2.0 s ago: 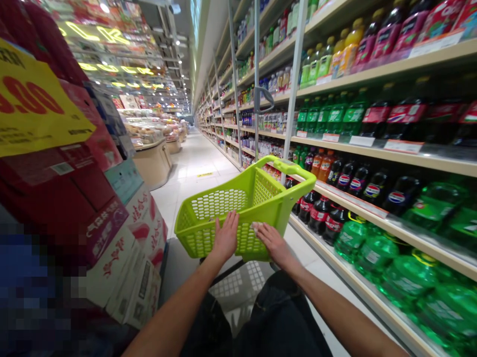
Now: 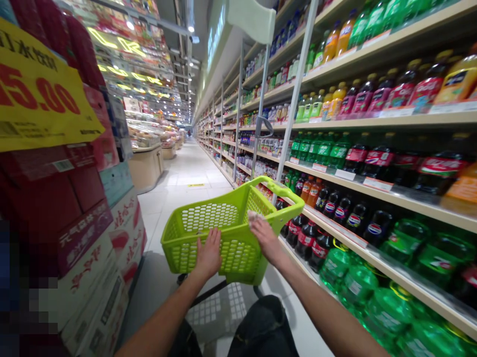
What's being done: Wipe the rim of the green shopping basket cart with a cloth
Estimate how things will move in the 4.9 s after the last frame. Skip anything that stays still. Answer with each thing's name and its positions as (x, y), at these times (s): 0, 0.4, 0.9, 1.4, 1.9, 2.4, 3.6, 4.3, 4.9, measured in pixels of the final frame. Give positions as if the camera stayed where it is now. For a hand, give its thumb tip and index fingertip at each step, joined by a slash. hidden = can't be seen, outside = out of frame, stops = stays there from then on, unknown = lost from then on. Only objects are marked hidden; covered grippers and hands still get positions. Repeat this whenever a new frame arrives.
green shopping basket cart: (230, 236) (231, 233) (234, 234) (234, 236) (235, 235) (231, 230) (225, 230) (226, 227) (233, 219)
small pale patterned cloth: (253, 218) (243, 222) (223, 250) (205, 256) (173, 246) (189, 233) (274, 203) (290, 196) (242, 212)
left hand: (214, 257)/(220, 232) (207, 260)/(213, 234) (191, 263)/(196, 237) (167, 272)/(174, 245) (153, 279)/(159, 250) (163, 266)/(173, 242) (208, 253)/(213, 229) (205, 250)/(207, 227) (205, 251)/(205, 228)
right hand: (265, 229)/(255, 223) (253, 236)/(243, 230) (229, 256)/(217, 251) (210, 263)/(198, 258) (179, 268)/(168, 263) (195, 245)/(187, 238) (275, 213)/(268, 207) (284, 211)/(276, 202) (251, 225)/(241, 219)

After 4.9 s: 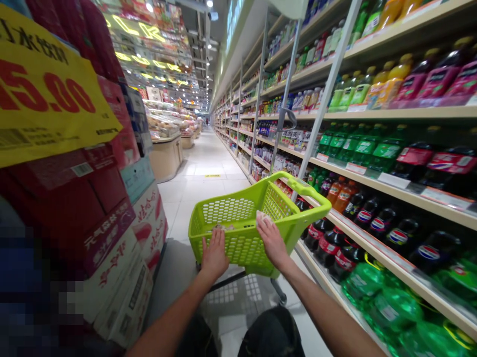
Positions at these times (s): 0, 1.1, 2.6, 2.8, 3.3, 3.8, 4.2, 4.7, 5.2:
green shopping basket cart: (252, 226) (260, 215) hidden (266, 214) (265, 211) (262, 217) stops
small pale patterned cloth: (262, 218) (260, 226) hidden (259, 237) (273, 235) (303, 240) (295, 249) (270, 281) (256, 287)
left hand: (221, 257)/(222, 231) (228, 251)/(235, 237) unknown
right hand: (271, 234)/(260, 225) (266, 245)/(255, 233) unknown

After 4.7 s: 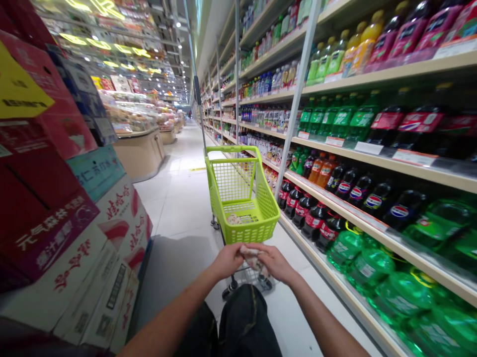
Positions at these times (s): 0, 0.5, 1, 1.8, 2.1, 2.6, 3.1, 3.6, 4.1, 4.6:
green shopping basket cart: (241, 195) (241, 195) (241, 195) (242, 198) (242, 196) (244, 196) (244, 197) (242, 197) (238, 199) (231, 200)
small pale patterned cloth: (252, 258) (237, 266) (235, 244) (255, 240) (262, 221) (272, 227) (270, 243) (271, 237) (266, 234) (232, 229)
left hand: (241, 257)/(249, 249) (239, 249)/(247, 254) (214, 240)/(215, 233) (227, 244)/(237, 225) (233, 245)/(242, 225) (239, 247)/(247, 226) (241, 248)/(250, 228) (234, 249)/(244, 228) (222, 247)/(227, 224) (207, 249)/(211, 225)
right hand: (260, 255)/(247, 247) (238, 274)/(234, 254) (236, 254)/(230, 254) (258, 250)/(247, 245) (268, 241)/(258, 232) (276, 243)/(266, 231) (277, 247)/(268, 237) (276, 245)/(270, 231) (270, 247)/(261, 234) (239, 246)/(228, 237)

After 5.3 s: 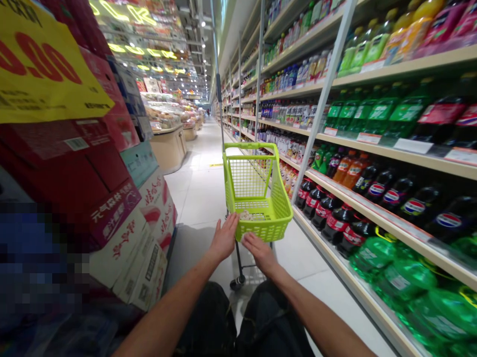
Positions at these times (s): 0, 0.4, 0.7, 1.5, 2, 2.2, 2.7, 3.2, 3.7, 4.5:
green shopping basket cart: (256, 193) (257, 193) (256, 193) (256, 191) (256, 193) (253, 195) (248, 195) (239, 197) stops
small pale patterned cloth: (246, 238) (249, 231) (268, 218) (264, 217) (281, 219) (294, 216) (292, 217) (296, 204) (273, 195) (228, 188)
left hand: (228, 237)/(238, 218) (231, 236)/(240, 218) (229, 234)/(240, 218) (237, 231)/(248, 217) (252, 233)/(256, 223) (266, 240)/(272, 225) (235, 211)/(245, 196) (218, 207)/(227, 191) (221, 214)/(233, 197) (210, 202)/(218, 187)
right hand: (250, 246)/(240, 240) (252, 239)/(242, 231) (276, 222)/(267, 215) (271, 232)/(259, 221) (290, 226)/(279, 215) (304, 221)/(293, 212) (292, 225)/(283, 211) (295, 218)/(287, 204) (276, 206)/(267, 196) (236, 202)/(227, 190)

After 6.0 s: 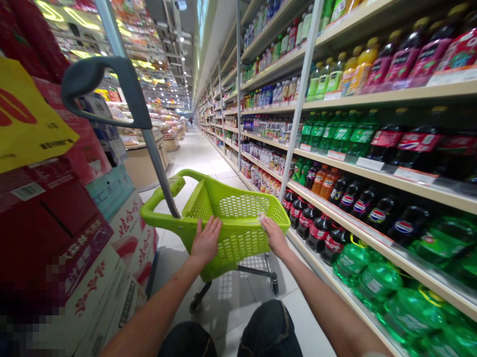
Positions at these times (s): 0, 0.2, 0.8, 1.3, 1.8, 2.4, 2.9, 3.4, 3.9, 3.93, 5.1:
small pale patterned cloth: (262, 218) (268, 218) (200, 215) (194, 215) (141, 141) (170, 223) (183, 238) (208, 245) (231, 251) (231, 250) (268, 238)
left hand: (213, 239)/(223, 223) (216, 240)/(224, 224) (182, 243)/(192, 224) (162, 241)/(168, 217) (144, 240)/(155, 214) (147, 239)/(156, 213) (159, 252)/(165, 225) (183, 251)/(192, 229) (206, 249)/(215, 229) (206, 249)/(216, 229) (253, 247)/(261, 233)
right hand: (270, 233)/(260, 221) (267, 229)/(259, 218) (209, 227)/(199, 217) (202, 233)/(190, 221) (155, 178)/(138, 171) (175, 241)/(167, 239) (186, 256)/(178, 253) (210, 254)/(201, 251) (235, 255)/(224, 250) (237, 256)/(226, 251) (273, 247)/(263, 241)

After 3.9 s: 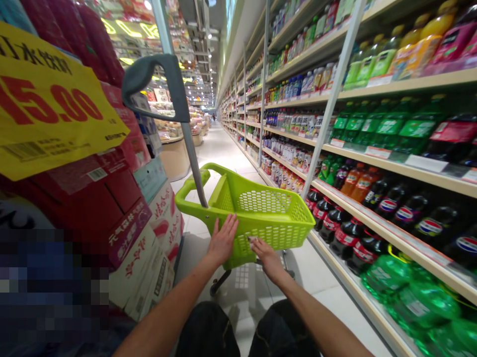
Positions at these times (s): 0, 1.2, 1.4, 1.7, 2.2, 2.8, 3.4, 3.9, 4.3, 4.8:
small pale patterned cloth: (252, 241) (289, 234) (299, 225) (303, 239) (287, 245) (251, 227) (241, 209) (284, 216) (268, 215) (284, 213)
left hand: (229, 237)/(238, 220) (274, 242)/(282, 228) (276, 242)/(285, 229) (284, 247)/(293, 232) (266, 245)/(274, 231) (228, 226)/(235, 211) (230, 228)/(235, 212) (229, 227)/(235, 212) (234, 229)/(239, 211) (235, 228)/(239, 212)
right hand: (258, 248)/(247, 241) (294, 244)/(283, 237) (308, 240)/(297, 229) (310, 244)/(300, 235) (293, 248)/(281, 241) (261, 224)/(252, 218) (245, 222)/(239, 210) (292, 223)/(281, 216) (279, 226)/(267, 215) (297, 227)/(285, 215)

